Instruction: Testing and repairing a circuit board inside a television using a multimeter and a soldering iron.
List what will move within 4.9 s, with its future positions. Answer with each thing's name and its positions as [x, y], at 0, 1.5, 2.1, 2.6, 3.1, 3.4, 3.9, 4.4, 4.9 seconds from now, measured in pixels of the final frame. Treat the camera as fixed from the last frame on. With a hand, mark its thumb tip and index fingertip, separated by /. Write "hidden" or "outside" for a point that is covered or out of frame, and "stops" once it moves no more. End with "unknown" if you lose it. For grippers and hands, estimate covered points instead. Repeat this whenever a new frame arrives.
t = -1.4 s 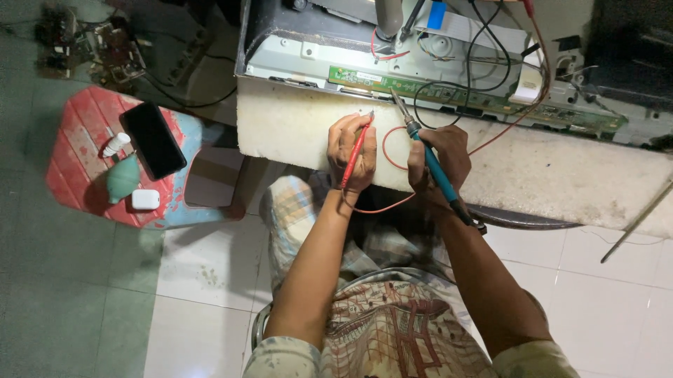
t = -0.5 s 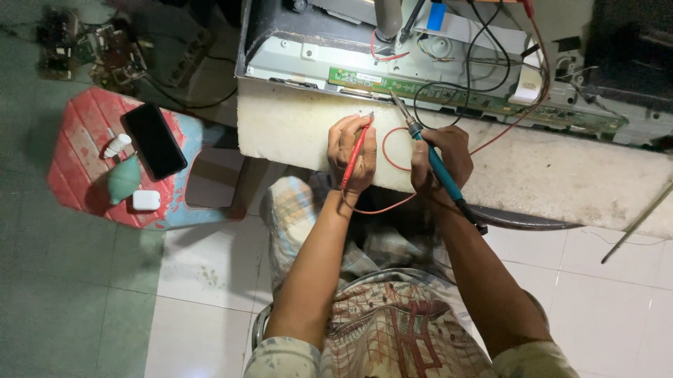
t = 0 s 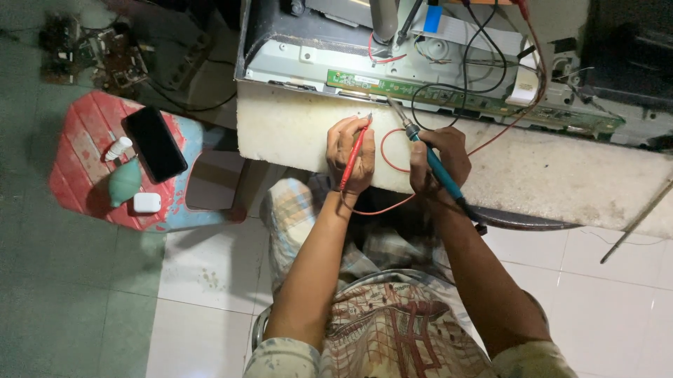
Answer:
teal-handled soldering iron: [432, 164] [420, 150] stops
right hand: [422, 147]/[423, 138] [406, 142]/[409, 128] [406, 138]/[409, 125] stops

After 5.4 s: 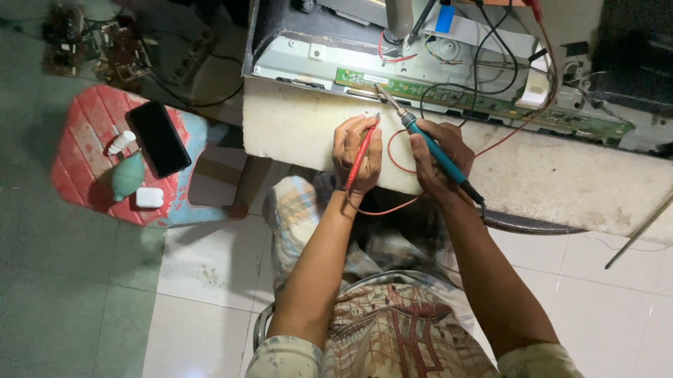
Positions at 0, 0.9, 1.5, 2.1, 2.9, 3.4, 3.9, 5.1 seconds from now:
teal-handled soldering iron: [429, 146] [438, 149] outside outside hidden hidden hidden hidden
red multimeter probe: [361, 154] [359, 154] [359, 156] [361, 151] [366, 149] [366, 154] [345, 130] [337, 130]
left hand: [378, 131]/[374, 123] [377, 131]/[373, 123] [375, 132]/[374, 122] [373, 134]/[366, 125] [378, 130]/[378, 119] [379, 131]/[379, 122] [356, 106]/[354, 90] [347, 105]/[348, 94]
right hand: [415, 138]/[418, 124] [427, 141]/[431, 126] outside outside outside [554, 132]/[555, 128] [559, 129]/[556, 130] [560, 125]/[563, 125]

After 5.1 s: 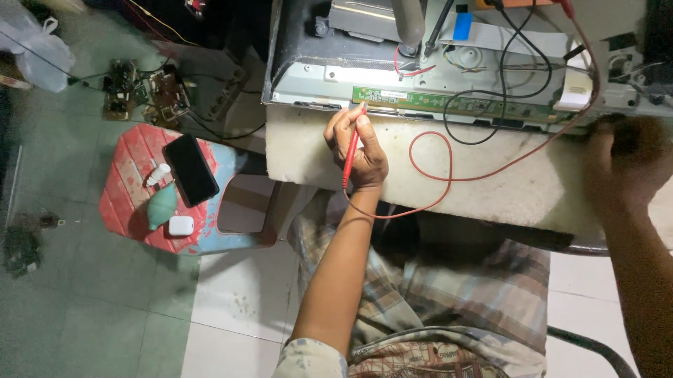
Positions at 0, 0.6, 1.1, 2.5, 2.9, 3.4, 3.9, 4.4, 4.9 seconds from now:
right hand: [609, 127]/[612, 127] [605, 128]/[605, 133] [593, 127]/[606, 129] [607, 128]/[605, 123] [606, 130]/[598, 131] [607, 132]/[602, 121] [608, 130]/[604, 126] stops

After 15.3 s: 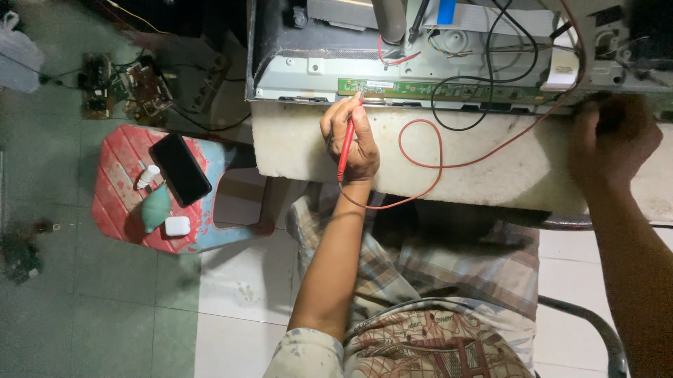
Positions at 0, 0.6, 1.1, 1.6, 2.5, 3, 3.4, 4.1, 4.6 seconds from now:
right hand: [595, 106]/[596, 112] [595, 111]/[598, 115] [594, 106]/[596, 107] [589, 103]/[594, 98] [594, 103]/[593, 104] stops

